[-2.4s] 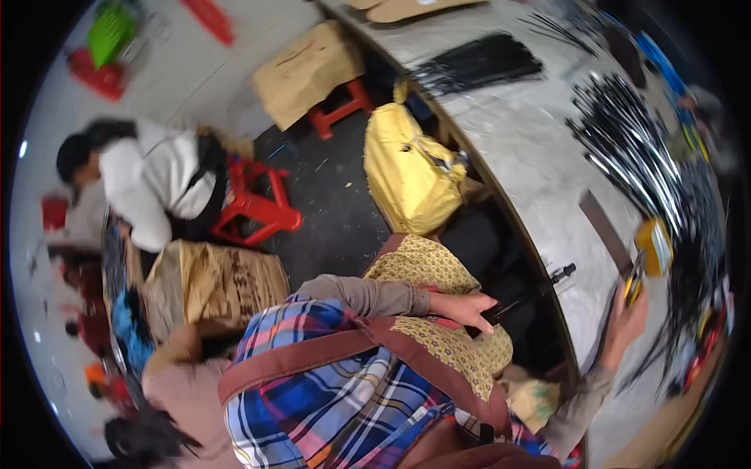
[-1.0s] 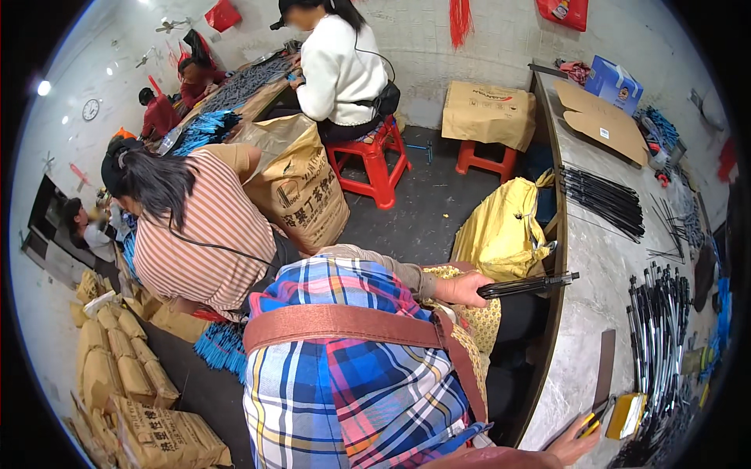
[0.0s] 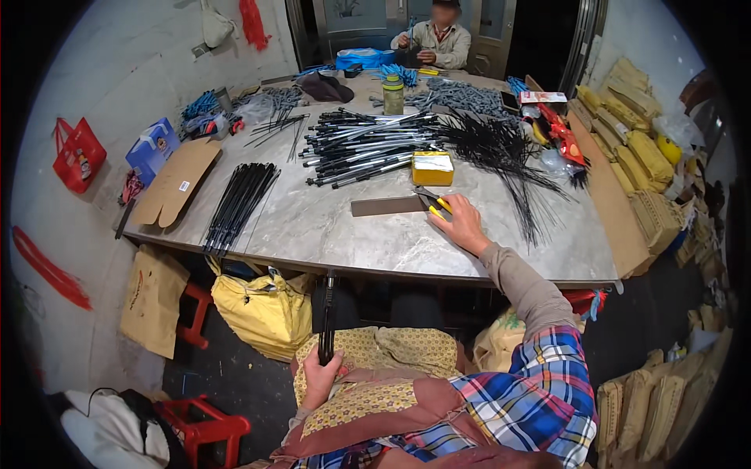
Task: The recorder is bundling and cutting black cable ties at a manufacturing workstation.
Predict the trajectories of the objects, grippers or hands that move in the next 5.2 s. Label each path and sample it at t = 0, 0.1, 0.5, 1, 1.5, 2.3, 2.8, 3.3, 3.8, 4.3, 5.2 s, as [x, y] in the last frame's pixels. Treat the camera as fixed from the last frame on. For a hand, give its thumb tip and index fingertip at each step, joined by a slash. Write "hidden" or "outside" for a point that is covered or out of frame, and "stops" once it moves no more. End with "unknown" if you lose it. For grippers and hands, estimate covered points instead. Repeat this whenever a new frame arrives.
folded black umbrella frame: [327, 319] [326, 320] [226, 326] [274, 304] [275, 295] [264, 249] [265, 223] [266, 220] [258, 220] hidden hidden
left hand: [338, 356]/[333, 356] [338, 357]/[333, 357] [232, 320]/[242, 314] [268, 299]/[275, 287] [277, 292]/[278, 274] [276, 232]/[270, 223] [306, 219]/[305, 211] [298, 201]/[281, 190] [298, 190]/[272, 184] [306, 186]/[280, 180] [293, 197]/[283, 181]

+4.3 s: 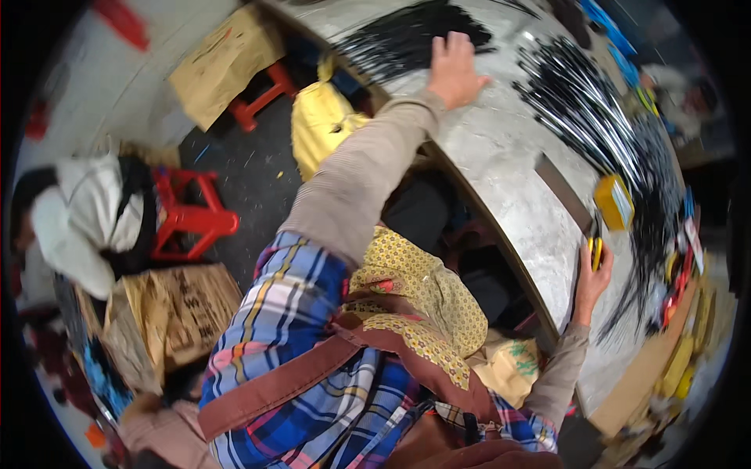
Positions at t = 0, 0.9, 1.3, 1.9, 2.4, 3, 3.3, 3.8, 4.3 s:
yellow-handled pliers: [596, 243] [612, 247] [619, 252] [624, 242] [613, 251] stops
bunch of thin black ribs (ties): hidden hidden hidden hidden hidden [645, 251] [649, 254] [677, 268] [659, 265]
left hand: [491, 76]/[467, 44] [468, 73]/[471, 49] [470, 80]/[467, 59] [470, 79]/[465, 62] [466, 80]/[460, 62] [467, 79]/[461, 62] [466, 79]/[460, 62] [472, 82]/[465, 64] [467, 75]/[468, 62]
right hand: [586, 248]/[598, 243] [581, 241]/[594, 238] [590, 238]/[600, 241] [597, 225]/[606, 232] [642, 267]/[635, 283] [639, 258]/[635, 269] [645, 262]/[641, 271] [687, 279]/[681, 279] [697, 256]/[696, 236]

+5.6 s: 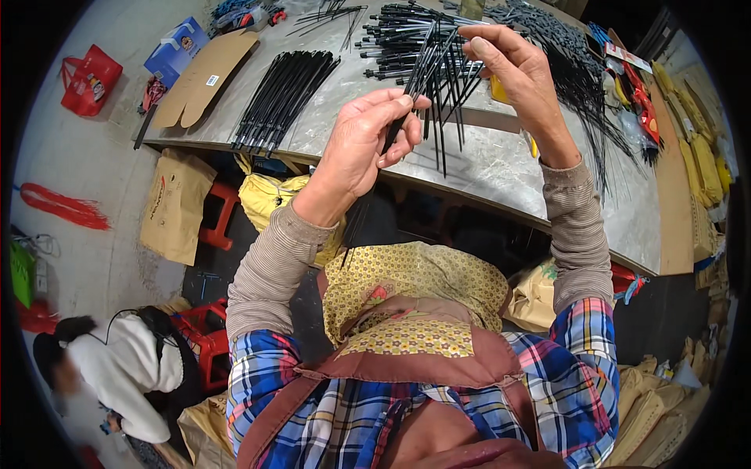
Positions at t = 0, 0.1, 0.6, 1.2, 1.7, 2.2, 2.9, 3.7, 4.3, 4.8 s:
bunch of thin black ribs (ties): [413, 100] [417, 98] [423, 103] [406, 104] [434, 123] [448, 120] [478, 114] [490, 136] [500, 132] [478, 138]
left hand: [405, 99]/[427, 105] [410, 101]/[432, 107] [420, 106]/[441, 117] [401, 82]/[434, 101] [429, 101]/[454, 120] [447, 131]/[451, 127] [448, 139]/[454, 132] [377, 78]/[390, 75] [341, 66]/[351, 69] [425, 41]/[434, 48]
right hand: [473, 44]/[457, 32] [479, 40]/[462, 28] [466, 38]/[438, 31] [532, 69]/[523, 48] [472, 81]/[444, 85] [465, 96]/[452, 88] [473, 102]/[467, 95] [493, 112]/[464, 110] [509, 116]/[479, 107] [478, 119]/[450, 112]

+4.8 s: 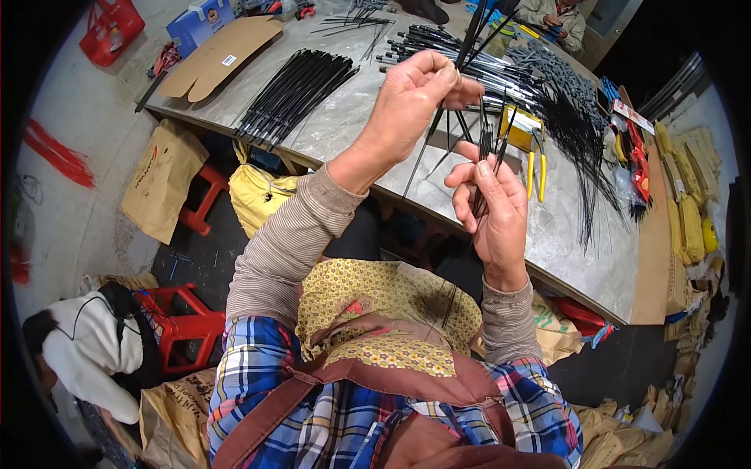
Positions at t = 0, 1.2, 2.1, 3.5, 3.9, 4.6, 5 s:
bunch of thin black ribs (ties): [483, 176] [503, 156] [511, 155] [481, 164] [473, 164] [442, 146] [451, 163]
left hand: [455, 74]/[461, 82] [447, 194]/[452, 186] [462, 189]/[465, 186] [455, 172]/[458, 161] [470, 208]/[472, 204] [435, 145]/[453, 159] [444, 173]/[453, 192]
right hand: [488, 158]/[461, 146] [483, 151]/[487, 137] [488, 157]/[491, 149] [488, 147]/[474, 142] [484, 136]/[465, 128] [560, 147]/[523, 138] [503, 114]/[466, 117]

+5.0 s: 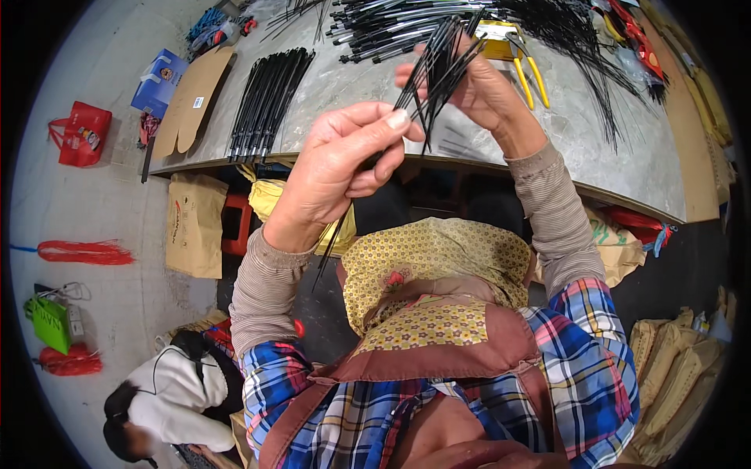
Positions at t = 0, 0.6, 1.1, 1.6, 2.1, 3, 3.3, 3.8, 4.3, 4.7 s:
bunch of thin black ribs (ties): [413, 103] [477, 91] [465, 109] [457, 103] [455, 102] [453, 107] [455, 106] [455, 110] [456, 113] [450, 116]
left hand: [395, 118]/[416, 132] [449, 178]/[449, 173] [429, 167]/[432, 165] [422, 81]/[426, 72] [462, 80]/[466, 71] [450, 70]/[454, 62] [451, 70]/[454, 64] [460, 74]/[463, 70] [456, 75]/[461, 71] [453, 76]/[460, 73]
right hand: [451, 30]/[420, 50] outside/[425, 11] [436, 40]/[430, 60] [433, 33]/[425, 53] [435, 37]/[432, 45] [456, 79]/[459, 87] [456, 80]/[465, 87] [458, 87]/[469, 91] [454, 90]/[457, 92] [440, 91]/[441, 89]

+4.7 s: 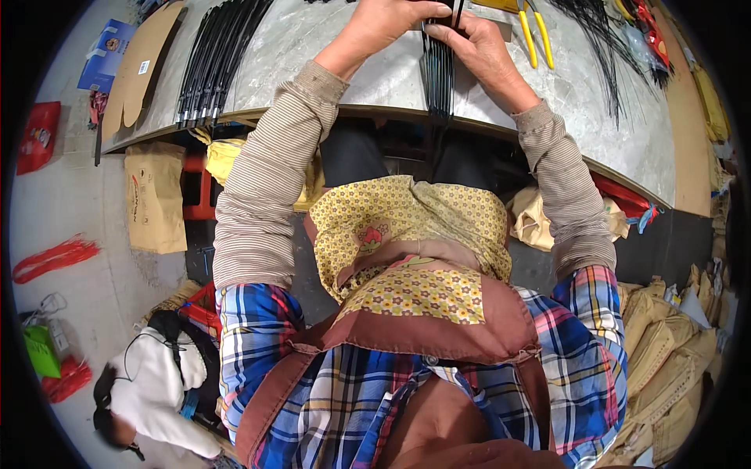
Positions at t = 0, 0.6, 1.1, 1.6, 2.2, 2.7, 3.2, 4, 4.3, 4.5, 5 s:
bunch of thin black ribs (ties): [439, 64] [440, 62] [430, 97] [429, 78] [433, 60] [429, 64] [426, 52] stops
thin silver wire: hidden hidden hidden hidden hidden hidden hidden hidden hidden outside [461, 10]
left hand: [446, 20]/[455, 18] [447, 21]/[450, 17] [435, 14]/[438, 14] [445, 5]/outside [452, 33]/[466, 29] [442, 49]/[457, 43] [448, 48]/[464, 42] [450, 43]/[466, 40] [450, 42]/[465, 37] [451, 36]/[466, 30] [447, 26]/[459, 20]
right hand: [429, 35]/[430, 33] [429, 30]/[430, 27] [428, 25]/[427, 24] [419, 36]/[413, 34] [425, 55]/[417, 39] [427, 68]/[421, 47] [472, 27]/[472, 22] outside outside outside [484, 21]/[478, 20]

